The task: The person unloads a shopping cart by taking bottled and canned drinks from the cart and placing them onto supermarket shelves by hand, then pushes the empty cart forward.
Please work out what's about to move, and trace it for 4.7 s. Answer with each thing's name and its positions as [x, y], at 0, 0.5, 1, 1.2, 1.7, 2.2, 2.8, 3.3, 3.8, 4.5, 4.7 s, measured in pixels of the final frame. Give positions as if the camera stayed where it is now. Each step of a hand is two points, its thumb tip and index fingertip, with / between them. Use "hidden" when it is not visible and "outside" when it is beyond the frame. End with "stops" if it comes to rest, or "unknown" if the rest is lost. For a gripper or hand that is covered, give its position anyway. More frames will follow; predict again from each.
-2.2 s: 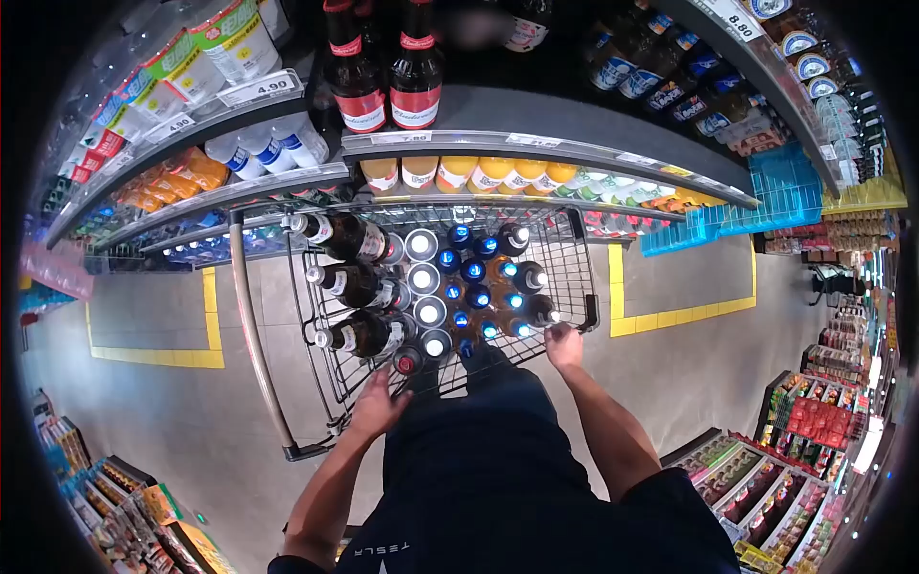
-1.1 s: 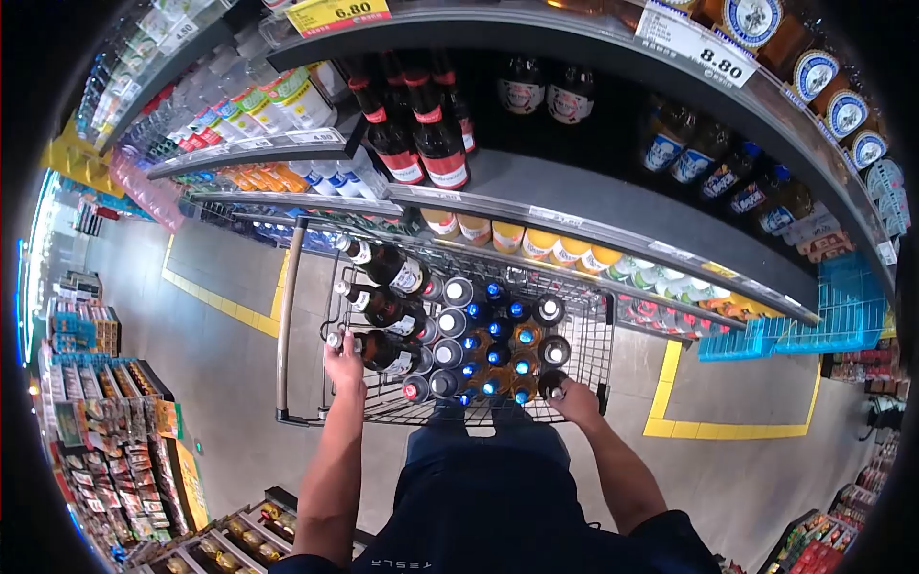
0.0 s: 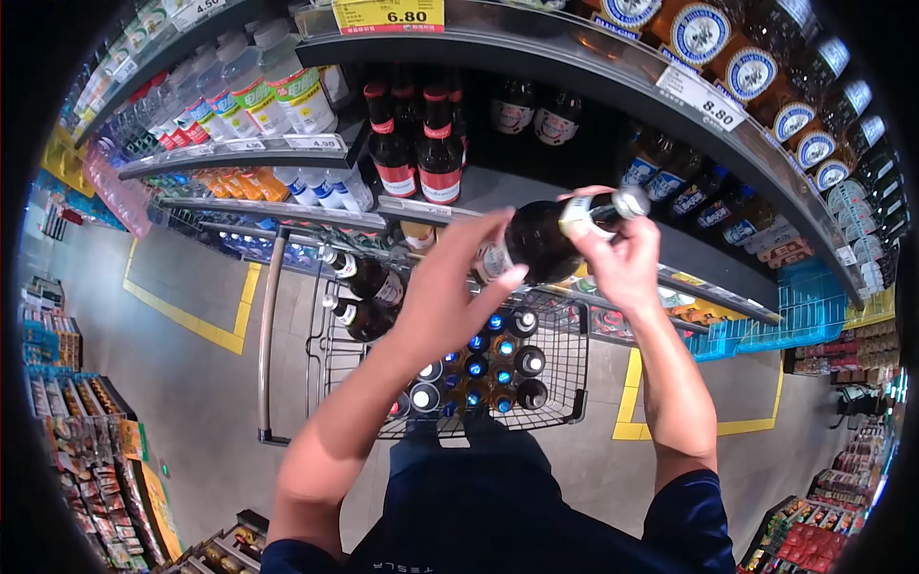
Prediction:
dark beer bottle with white label: [549, 237] [546, 164] [512, 139] [509, 141] [500, 131] [505, 132] [509, 123] stops
dark beer bottle with white label: [362, 319] [362, 319] [362, 319] [362, 319] [362, 319] [362, 319] [369, 317] [424, 330] [613, 212] [524, 162] [510, 163]
left hand: [517, 277]/[507, 217] [438, 412]/[430, 382] [438, 397]/[431, 367] [434, 401]/[429, 372] [434, 409]/[430, 378] [431, 407]/[426, 378] [406, 409]/[398, 385] [411, 410]/[404, 386] [449, 400]/[445, 372] [535, 270]/[517, 200] [526, 262]/[504, 199]
right hand: [567, 227]/[574, 200] [558, 146]/[572, 139] [515, 108]/[528, 93] [508, 105]/[526, 92] [499, 95]/[516, 101] [507, 94]/[519, 92] [334, 323]/[344, 300] [429, 321]/[442, 309] [671, 212]/[673, 194] [519, 120]/[541, 116] [502, 125]/[525, 116]

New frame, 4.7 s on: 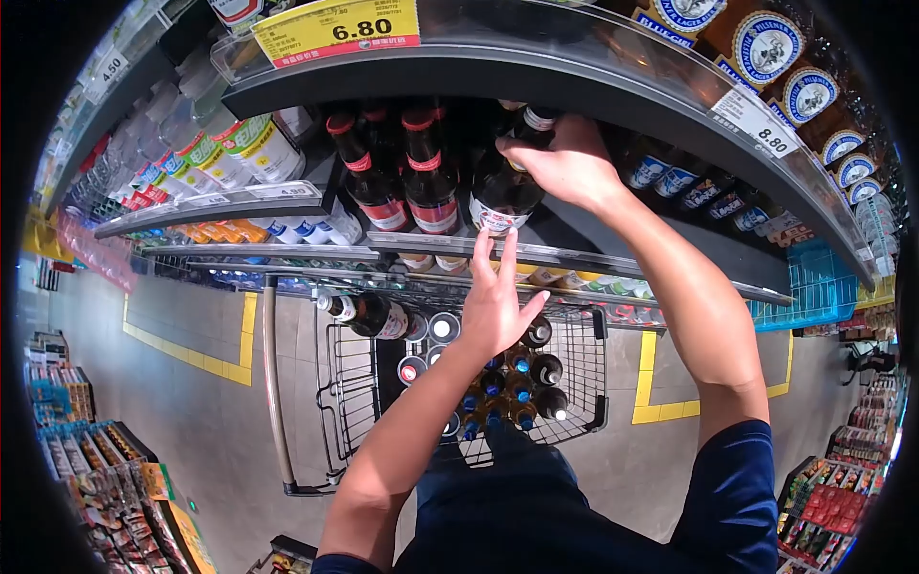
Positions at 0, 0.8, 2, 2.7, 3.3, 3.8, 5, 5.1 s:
dark beer bottle with white label: [370, 316] [370, 316] [485, 351] [631, 317] [623, 197] [576, 162] [561, 158] [561, 158]
left hand: [542, 295]/[511, 229] [516, 346]/[492, 294] [439, 426]/[414, 389] [573, 335]/[576, 320] [564, 387]/[554, 359] [499, 428]/[493, 411] [507, 435]/[498, 415] [504, 439]/[495, 419]
right hand: [503, 146]/[527, 129] [489, 160]/[516, 132] [515, 340]/[519, 335] [720, 272]/[708, 291] [647, 183]/[657, 172] [586, 115]/[589, 92] [583, 347]/[585, 346] [581, 377]/[585, 372]

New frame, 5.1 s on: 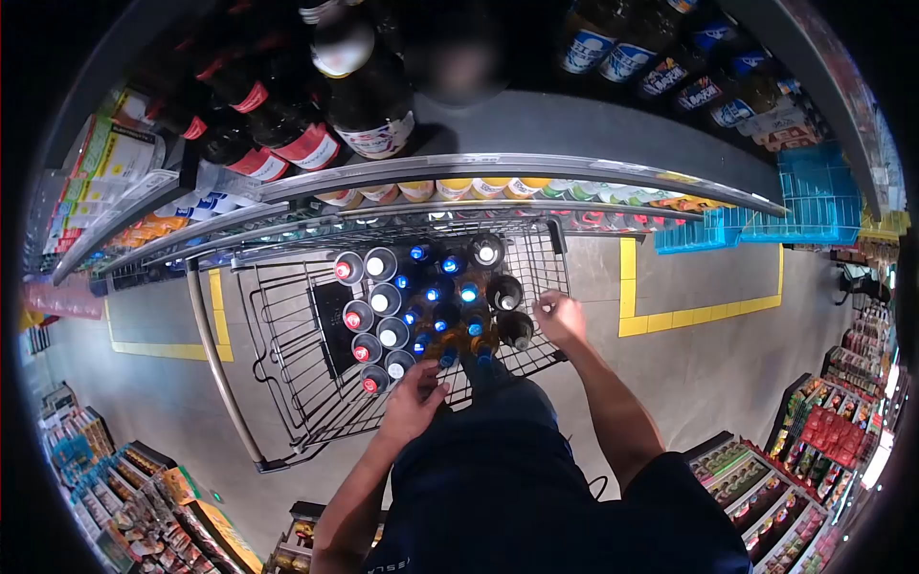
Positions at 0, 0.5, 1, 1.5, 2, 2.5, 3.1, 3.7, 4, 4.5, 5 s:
dark beer bottle with white label: [515, 330] [511, 334] [516, 336] [567, 353] [712, 241] [623, 50] [592, 21] [625, 32] outside stops
dark beer bottle with white label: [504, 293] [504, 293] [504, 293] [504, 293] [504, 293] [504, 293] [504, 293] [504, 293] [504, 293] [509, 295] [588, 302]
left hand: [447, 387]/[435, 364] [444, 411]/[427, 386] [459, 423]/[440, 394] [437, 431]/[423, 399] [427, 416]/[416, 382] [460, 413]/[440, 386] [476, 396]/[456, 368] [480, 388]/[462, 359] [469, 395]/[452, 366] [474, 412]/[456, 386] [513, 381]/[493, 328]
right hand: [536, 302]/[542, 295] [512, 354]/[508, 323] [511, 353]/[511, 323] [584, 353]/[592, 329] [729, 164]/[734, 134] outside outside outside [529, 322]/[529, 291] [502, 307]/[514, 283] [643, 290]/[645, 283]

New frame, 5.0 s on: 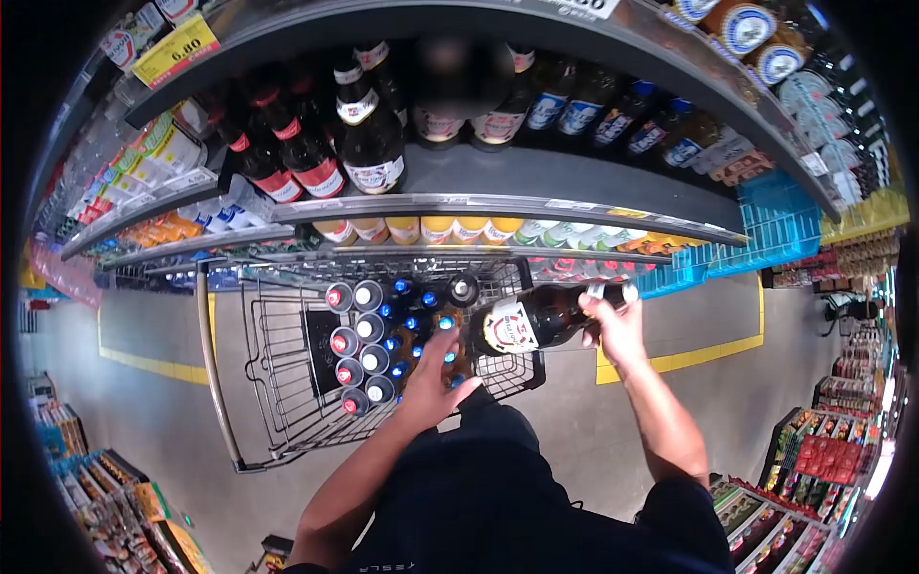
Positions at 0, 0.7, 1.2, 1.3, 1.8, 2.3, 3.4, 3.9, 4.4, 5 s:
dark beer bottle with white label: [543, 317] [484, 135] [444, 135] stops
dark beer bottle with white label: [461, 290] [461, 290] [461, 290] [461, 290] [463, 291] [464, 292] [570, 171] [518, 144] [510, 139] [510, 139]
left hand: [476, 384]/[458, 335] [491, 198]/[438, 170] [478, 214]/[417, 181] [476, 216]/[415, 183] [463, 272]/[422, 221] [389, 439]/[381, 425] [540, 204]/[494, 166] [527, 201]/[476, 170] [507, 243]/[474, 194] [229, 438]/[218, 436]
right hand: [583, 295]/[587, 292] [491, 123]/[498, 88] [432, 110]/[452, 88] [430, 116]/[446, 87] [420, 122]/[444, 91] [459, 306]/[473, 281] [609, 154]/[616, 138] [522, 105]/[557, 117] [505, 113]/[522, 90] [532, 375]/[535, 381]

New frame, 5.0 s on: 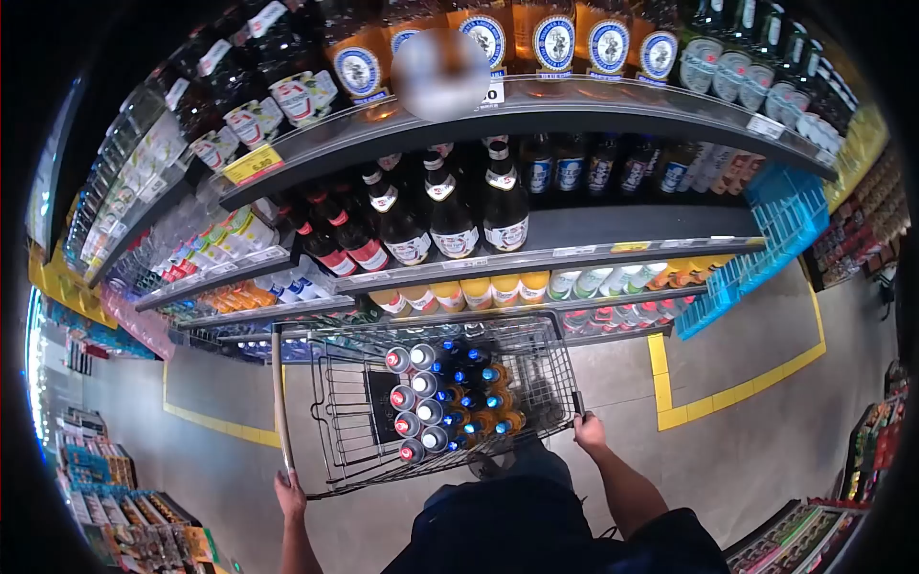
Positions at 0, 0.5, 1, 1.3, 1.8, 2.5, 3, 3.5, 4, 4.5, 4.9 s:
wire shopping cart: [431, 402] [433, 408] [445, 422] [446, 437] [486, 437] [545, 408] [554, 398] [574, 388] [568, 390] stops
golden beer bottle with blue cap: [508, 422] [508, 422] [508, 422] [508, 422] [508, 422] [508, 422] [508, 422] [508, 422] [625, 408] [639, 407] [682, 368]
left hand: [290, 471]/[280, 470] [295, 470]/[294, 481] [296, 481]/[292, 488] [297, 487]/[291, 493] [332, 503]/[327, 509] [399, 495]/[388, 500] [427, 486]/[419, 490] [437, 483]/[419, 492] [446, 490]/[420, 492] [449, 493]/[418, 489] [622, 405]/[608, 377]
right hand: [574, 416]/[579, 422] [579, 420]/[577, 432] [580, 449]/[583, 464] [586, 475]/[590, 481] [621, 462]/[627, 464] [669, 428]/[673, 429] [686, 406]/[685, 406] [694, 386]/[693, 390] [651, 406]/[647, 385] [649, 413]/[647, 399] [729, 330]/[721, 328]

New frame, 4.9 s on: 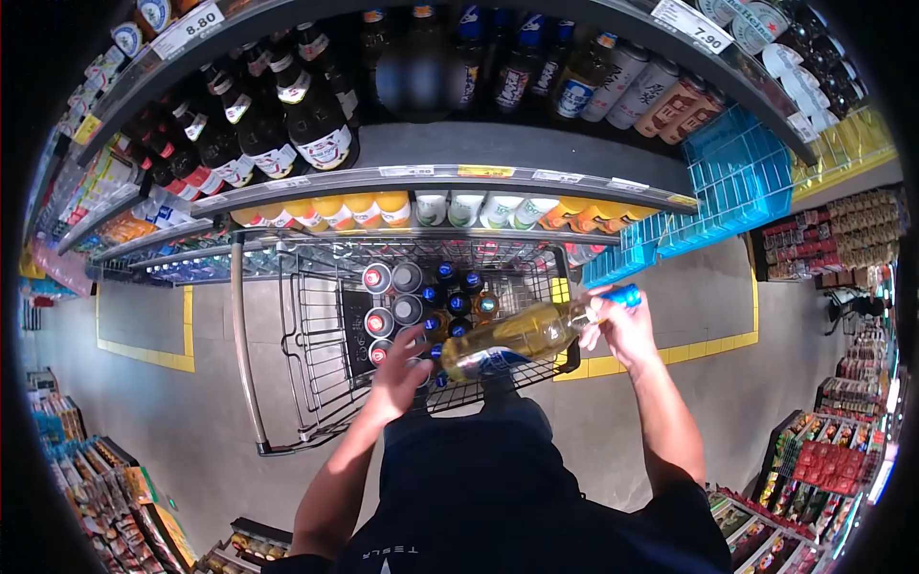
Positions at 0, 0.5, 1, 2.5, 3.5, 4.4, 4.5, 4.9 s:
golden beer bottle with blue cap: [528, 334] [522, 227] [436, 98] [376, 79] [376, 79] [376, 79] [376, 79] hidden
golden beer bottle with blue cap: [487, 306] [487, 306] [487, 306] [487, 306] [569, 266] [400, 108] [389, 109] [374, 112]
left hand: [429, 366]/[421, 329] [416, 260]/[428, 237] [423, 176]/[375, 127] [408, 315]/[397, 282] [442, 376]/[439, 349] [419, 201]/[381, 147] [412, 208]/[376, 155] [403, 212]/[373, 161]
right hand: [595, 303]/[586, 297] [561, 166]/[554, 172] [406, 59]/[436, 58] [484, 246]/[487, 245] [618, 233]/[615, 238] [370, 69]/[409, 96] [352, 72]/[392, 98] [331, 78]/[360, 72]

